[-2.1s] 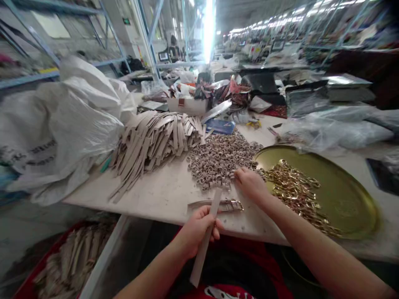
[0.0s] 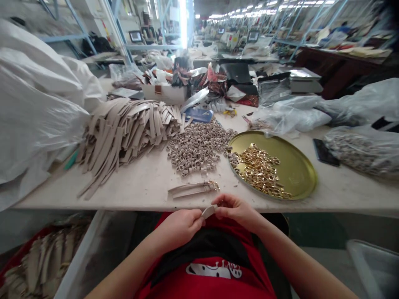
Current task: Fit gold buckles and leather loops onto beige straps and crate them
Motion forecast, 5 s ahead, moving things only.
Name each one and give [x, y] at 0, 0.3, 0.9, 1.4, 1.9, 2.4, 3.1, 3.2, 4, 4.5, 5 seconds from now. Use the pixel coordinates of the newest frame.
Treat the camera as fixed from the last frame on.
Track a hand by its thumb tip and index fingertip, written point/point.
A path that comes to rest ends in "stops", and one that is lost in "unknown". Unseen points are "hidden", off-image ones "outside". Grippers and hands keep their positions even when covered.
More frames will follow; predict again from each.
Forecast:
beige leather strap: [206, 214] [214, 209] [209, 194] [210, 201] [204, 194] [207, 199] [210, 206] [209, 205] [213, 217] [216, 215] [220, 215]
gold buckle: hidden hidden hidden [257, 166] [215, 198] [216, 191] [214, 200] [211, 202] [208, 217] [210, 217] [213, 215]
left hand: [204, 220]/[203, 231] [214, 212]/[212, 224] [209, 195]/[209, 204] [213, 205]/[211, 212] [210, 199]/[210, 202] [206, 201]/[206, 209] [210, 207]/[211, 216] [211, 208]/[212, 214] [212, 220]/[211, 228] [214, 222]/[212, 228] [211, 217]/[214, 227]
right hand: [215, 212]/[214, 206] [217, 210]/[215, 206] [249, 174]/[251, 174] [257, 167]/[259, 170] [215, 208]/[213, 196] [219, 193]/[218, 191] [216, 200]/[213, 196] [214, 204]/[212, 200] [217, 215]/[218, 224] [216, 215]/[217, 223] [216, 219]/[219, 221]

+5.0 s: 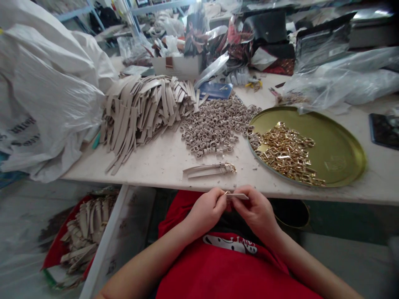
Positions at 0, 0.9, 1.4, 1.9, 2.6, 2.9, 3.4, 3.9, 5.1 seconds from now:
beige leather strap: [236, 196] [232, 202] [221, 177] [218, 165] [219, 191] [219, 191] [221, 192] [222, 202] [223, 232]
gold buckle: [228, 195] [222, 204] hidden hidden hidden [226, 195] [234, 185] [240, 198] hidden
small beige leather loop: hidden hidden [231, 146] [232, 147] [221, 190] [224, 194] [226, 191] [227, 202] hidden
left hand: [226, 197]/[228, 207] [232, 208]/[221, 213] [221, 179]/[223, 183] [217, 166]/[217, 172] [219, 197]/[221, 186] [221, 196]/[220, 185] [229, 192]/[223, 194] [230, 204]/[229, 203] [230, 241]/[231, 233]
right hand: [232, 199]/[234, 202] [227, 205]/[232, 205] [233, 147]/[231, 148] [230, 148]/[234, 152] [226, 194]/[228, 189] [230, 190]/[226, 192] [230, 187]/[230, 192] [229, 199]/[230, 199] [230, 238]/[232, 244]

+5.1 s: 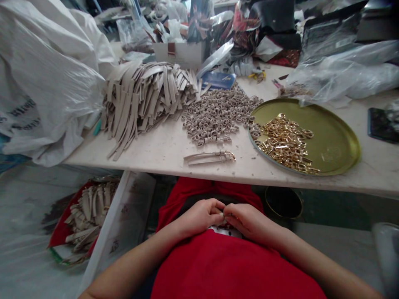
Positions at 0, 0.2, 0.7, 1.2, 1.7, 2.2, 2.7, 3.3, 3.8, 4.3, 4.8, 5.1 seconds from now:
beige leather strap: [220, 213] [221, 210] [223, 203] [224, 203] [216, 157] hidden hidden hidden hidden hidden hidden hidden
bunch of buckled beige straps: [209, 158] [209, 158] [209, 158] [209, 158] [204, 160] [151, 145] stops
beige leather strap: hidden hidden hidden hidden hidden hidden [161, 93] [215, 177] [201, 181] [216, 154] [219, 168] [225, 168]
small beige leather loop: hidden hidden hidden hidden hidden hidden hidden hidden [224, 136] [227, 145] [221, 166] hidden
left hand: [227, 220]/[228, 213] [227, 212]/[227, 207] [232, 205]/[225, 213] [233, 210]/[226, 218] [216, 162]/[215, 156] [153, 146]/[154, 136] [166, 97]/[163, 98] [205, 188]/[205, 187] [211, 169]/[216, 167] [215, 156]/[216, 165] [220, 174]/[222, 182] [223, 170]/[224, 167]
right hand: [227, 217]/[228, 223] [223, 208]/[224, 212] [230, 200]/[226, 197] [235, 200]/[228, 196] [226, 154]/[225, 152] [218, 158]/[217, 153] [218, 157]/[215, 154] [229, 154]/[230, 159] [227, 137]/[224, 135] [227, 145]/[224, 145] [223, 168]/[221, 167] [222, 174]/[220, 173]

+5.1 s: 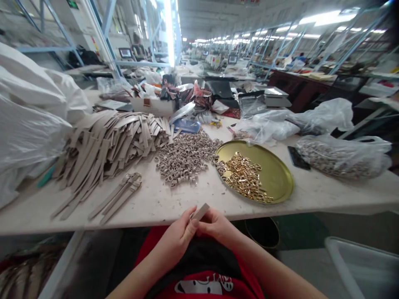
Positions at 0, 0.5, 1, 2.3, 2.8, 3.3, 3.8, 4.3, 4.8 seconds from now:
beige leather strap: [199, 214] [196, 202] [207, 193] [200, 219] [204, 217] [198, 197] [193, 192] [194, 216] [194, 219]
gold buckle: hidden [235, 172] [214, 186] [199, 226] [198, 219] hidden hidden hidden hidden
small beige leather loop: hidden hidden hidden hidden hidden [205, 166] [200, 190] [198, 214] [198, 220]
left hand: [196, 219]/[198, 212] [194, 204]/[197, 215] [205, 196]/[207, 205] [201, 226]/[199, 232] [203, 222]/[197, 231] [196, 198]/[195, 204] [191, 195]/[191, 201] [196, 220]/[195, 226] [194, 223]/[192, 214]
right hand: [196, 223]/[194, 220] [236, 173]/[237, 175] [212, 186]/[216, 191] [203, 216]/[203, 224] [200, 222]/[206, 225] [208, 165]/[207, 166] [200, 191]/[199, 191] [200, 215]/[200, 215] [205, 208]/[202, 221]

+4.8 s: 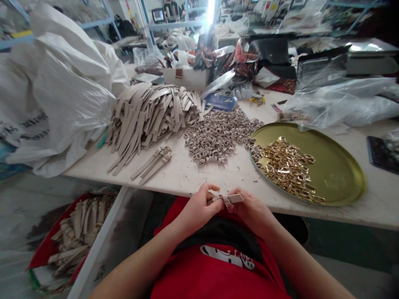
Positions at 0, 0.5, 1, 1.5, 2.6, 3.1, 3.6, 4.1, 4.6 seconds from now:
beige leather strap: [221, 198] [218, 196] [219, 204] [220, 215] [220, 224] [219, 224] [222, 229] [218, 206] [220, 194]
gold buckle: hidden [227, 196] [236, 199] [239, 215] [239, 222] [240, 223] [240, 228] [232, 206] [231, 192]
small beige leather loop: [226, 199] [226, 198] [226, 202] [225, 215] [223, 225] [224, 227] [226, 230] hidden hidden
left hand: [221, 202]/[219, 192] [225, 196]/[219, 196] [227, 207]/[222, 208] [228, 221]/[225, 221] [228, 229]/[227, 223] [228, 233]/[227, 221] [230, 232]/[225, 235] [225, 210]/[219, 220] [222, 194]/[222, 203]
right hand: [237, 190]/[230, 201] [228, 196]/[223, 198] [229, 201]/[230, 206] [229, 215]/[230, 214] [227, 221]/[226, 222] [229, 225]/[226, 222] [230, 228]/[223, 219] [226, 209]/[220, 199] [222, 189]/[216, 183]

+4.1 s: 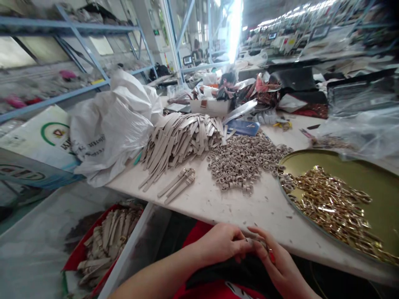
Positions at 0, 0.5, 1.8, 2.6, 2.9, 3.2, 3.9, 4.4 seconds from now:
beige leather strap: [248, 242] [249, 226] [238, 205] stops
gold buckle: [265, 245] [262, 226] hidden [265, 209] stops
beige leather strap: hidden hidden [244, 242] [232, 224] [233, 219] [220, 197] [220, 219] [216, 215]
small beige leather loop: hidden hidden hidden [258, 187] [260, 186] [255, 211] [263, 224] [260, 218]
left hand: [258, 249]/[250, 260] [252, 227]/[252, 238] [244, 261]/[249, 254] [238, 220]/[244, 214] [240, 214]/[242, 208] [225, 192]/[218, 187] [239, 218]/[236, 213] [239, 214]/[234, 211]
right hand: [258, 247]/[250, 233] [252, 222]/[244, 213] [264, 214]/[268, 223] [259, 187]/[259, 187] [258, 188]/[258, 189] [253, 212]/[250, 207] [263, 223]/[257, 223] [260, 219]/[258, 216]

